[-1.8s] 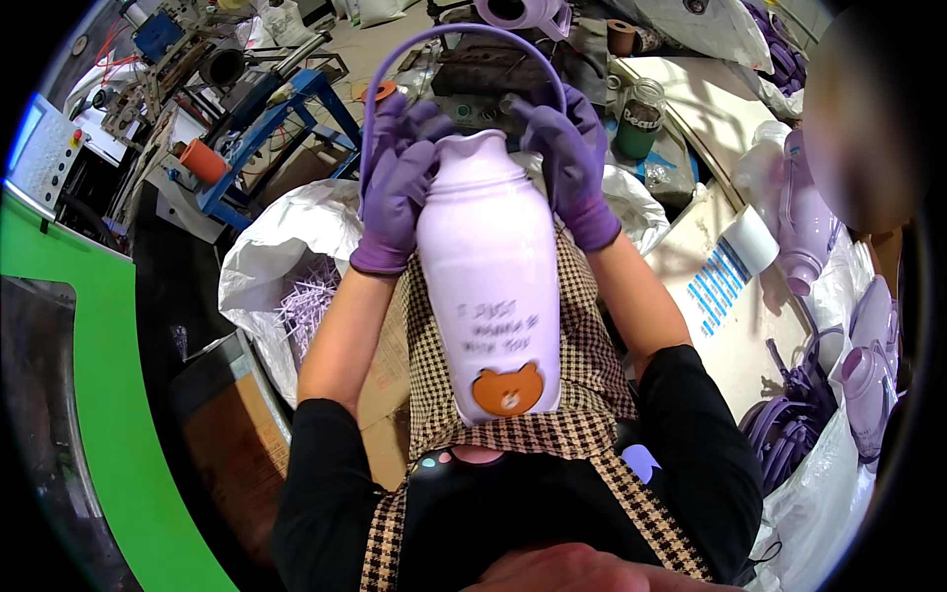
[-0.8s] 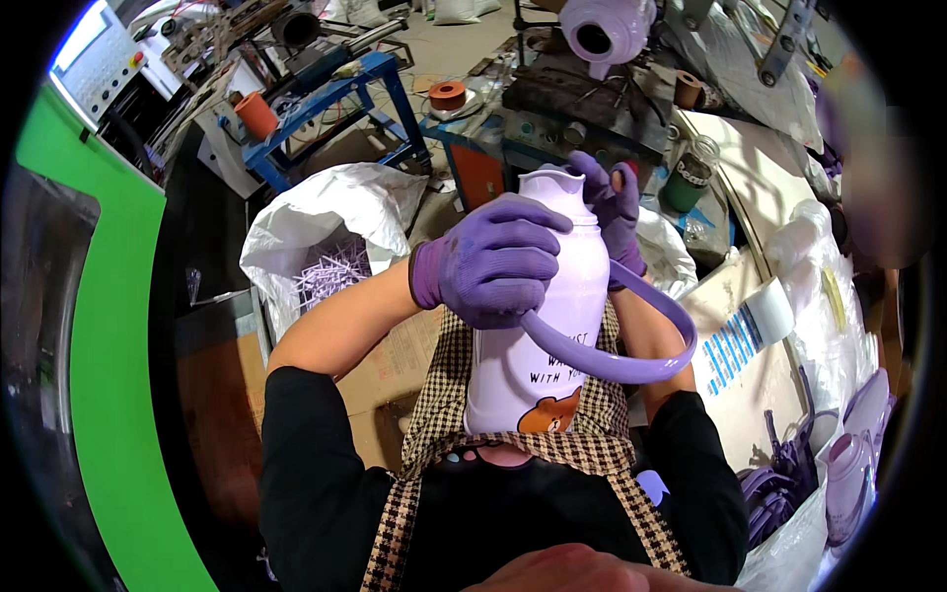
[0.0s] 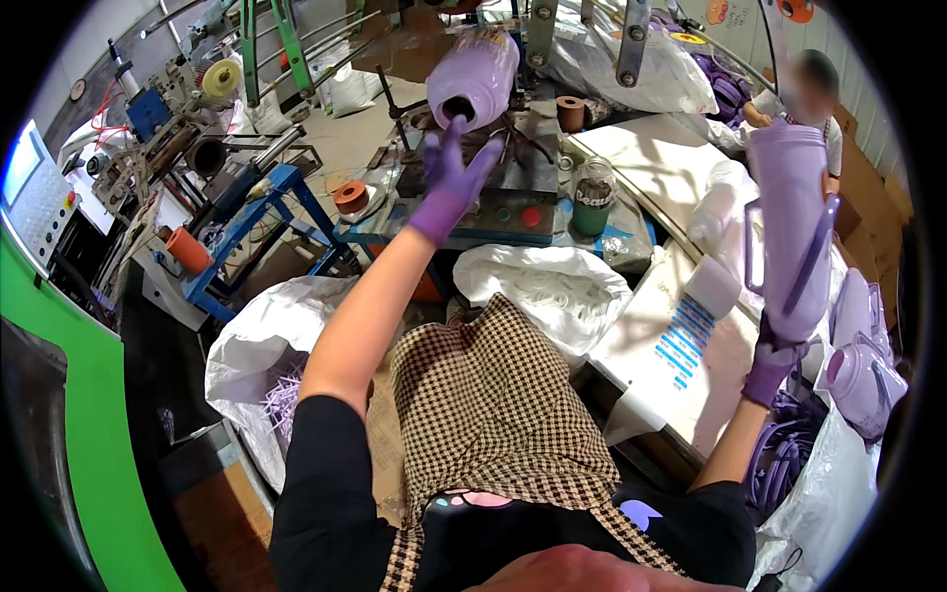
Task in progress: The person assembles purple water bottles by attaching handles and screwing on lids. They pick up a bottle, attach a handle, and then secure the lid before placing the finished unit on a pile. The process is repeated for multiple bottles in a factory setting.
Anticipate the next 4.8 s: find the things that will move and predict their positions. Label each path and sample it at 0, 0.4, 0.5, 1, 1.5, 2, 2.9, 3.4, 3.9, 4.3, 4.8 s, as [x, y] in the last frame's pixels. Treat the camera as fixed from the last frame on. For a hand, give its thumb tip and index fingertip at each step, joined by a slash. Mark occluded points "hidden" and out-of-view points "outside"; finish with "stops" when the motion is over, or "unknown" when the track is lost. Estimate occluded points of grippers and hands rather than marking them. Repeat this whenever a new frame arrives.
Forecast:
purple bottle with bear print: [792, 229] [809, 241] stops
purple arched handle: [815, 244] [843, 251] [843, 251] hidden hidden hidden hidden hidden hidden hidden hidden
purple bottle with duck print: [473, 77] [475, 123] [431, 152] [457, 358] [478, 370] [459, 382] stops
purple arched handle: hidden hidden hidden [813, 362] [767, 153] [457, 231] [437, 181] [454, 146] [341, 291] [423, 177] [442, 158]
left hand: [477, 138]/[446, 119] [407, 179]/[396, 172] [348, 227]/[341, 216] [335, 238]/[365, 220] [427, 261]/[443, 252] [384, 260]/[420, 254] [350, 248]/[425, 250] [386, 237]/[426, 249] [403, 243]/[425, 274] [404, 241]/[449, 264] [432, 254]/[428, 223]
right hand: [775, 314]/[793, 303] [788, 278]/[803, 268] [779, 282]/[785, 272] [815, 336]/[826, 322] [758, 250]/[762, 237] [528, 219]/[492, 211] [514, 230]/[502, 185] [516, 232]/[489, 221] [480, 320]/[475, 294] [478, 282]/[491, 280] [495, 228]/[486, 220]

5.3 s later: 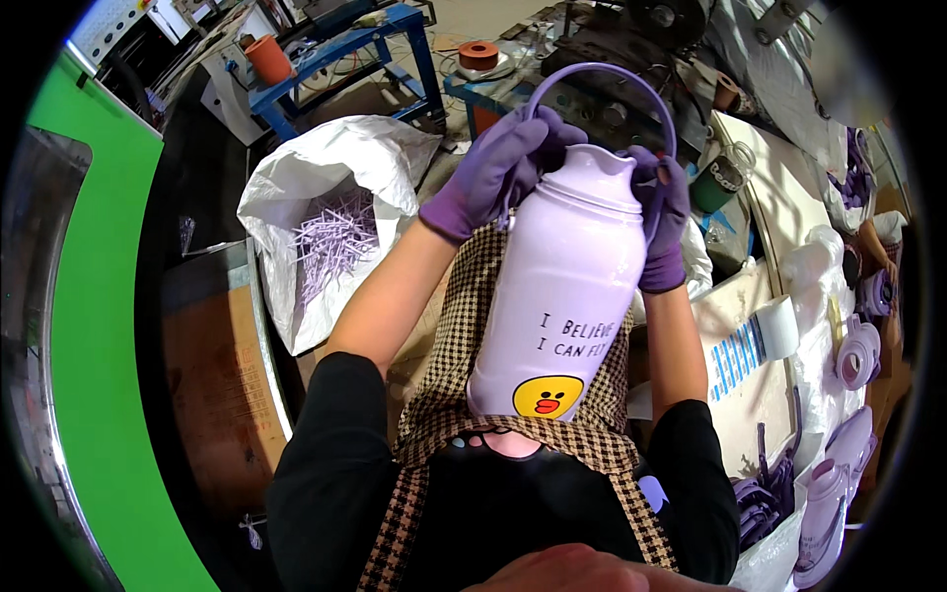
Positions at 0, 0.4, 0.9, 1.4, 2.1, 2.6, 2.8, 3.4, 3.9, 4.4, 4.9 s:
purple bottle with duck print: [562, 289] [545, 294] [557, 290] [766, 326] hidden hidden hidden hidden hidden [849, 300] [849, 300]
purple arched handle: [604, 67] [575, 61] [613, 72] [762, 314] hidden hidden hidden hidden hidden hidden [863, 285]
plain purple bottle: hidden [249, 369] [249, 369] [249, 369] [249, 369] [244, 359] [220, 318] [222, 279] [244, 284] [593, 224] [455, 214]
left hand: [531, 122]/[567, 126] [530, 110]/[555, 139] [548, 133]/[562, 138] [529, 337]/[545, 317] [311, 343]/[313, 339] [272, 409]/[275, 411] [241, 366]/[237, 364] [241, 283]/[221, 294] [277, 273]/[257, 267] [517, 302]/[511, 239] [368, 217]/[351, 183]
right hand: [675, 165]/[642, 150] [679, 171]/[633, 153] [640, 176]/[611, 156] [813, 406]/[818, 382] [787, 278]/[778, 251] [705, 281]/[715, 248] [694, 258]/[683, 240] [684, 280]/[673, 267] [629, 271]/[624, 261] [489, 324]/[486, 293] [552, 291]/[555, 260]

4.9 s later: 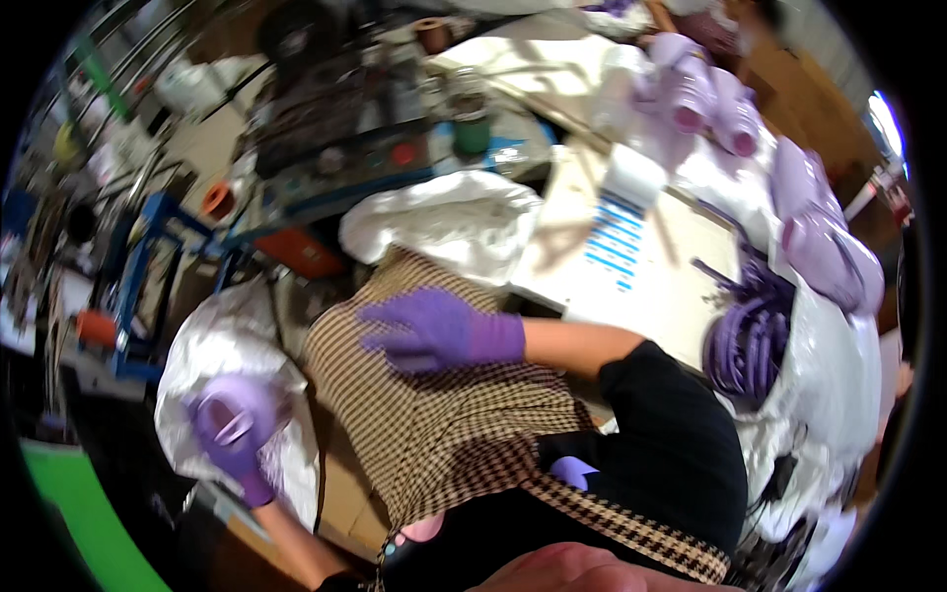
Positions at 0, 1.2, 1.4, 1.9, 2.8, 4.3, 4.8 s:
plain purple bottle: [240, 411] [247, 442] [239, 453] [248, 433] [361, 338] [248, 361] [283, 66]
left hand: [240, 413]/[208, 401] [329, 420]/[301, 413] [358, 401]/[267, 359] [368, 398]/[310, 355] [417, 461]/[442, 450] [239, 463]/[221, 457] [281, 131]/[235, 119]
right hand: [390, 361]/[367, 339] [423, 283]/[418, 274] [368, 423]/[338, 416] [363, 406]/[341, 398] [620, 290]/[630, 275] [583, 246]/[583, 225] [609, 292]/[624, 255]

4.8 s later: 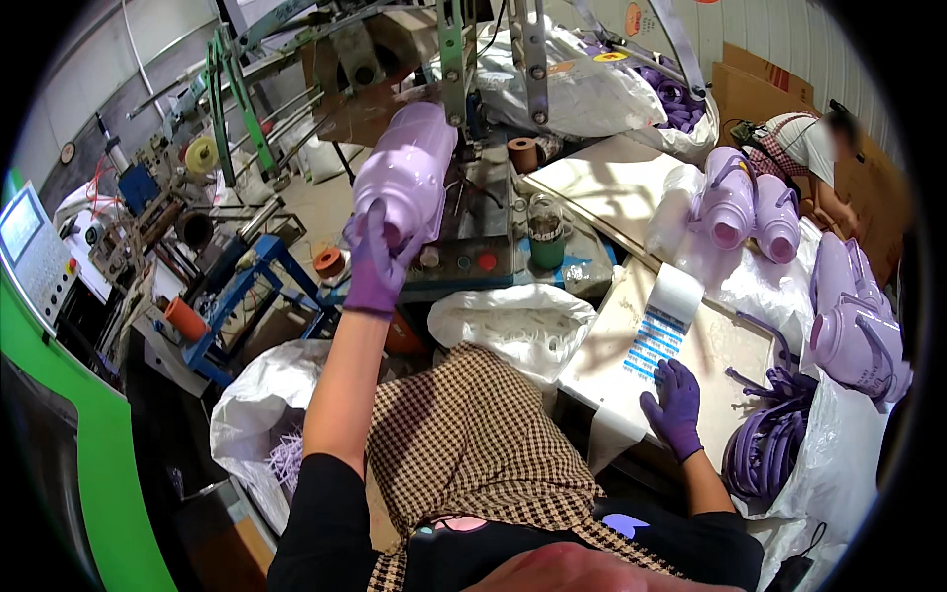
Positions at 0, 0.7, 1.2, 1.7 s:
plain purple bottle: [405, 175] [421, 138] [425, 146] [425, 146]
left hand: [399, 225]/[365, 205] [414, 185]/[398, 151] [549, 245]/[507, 221] [561, 239]/[543, 216]

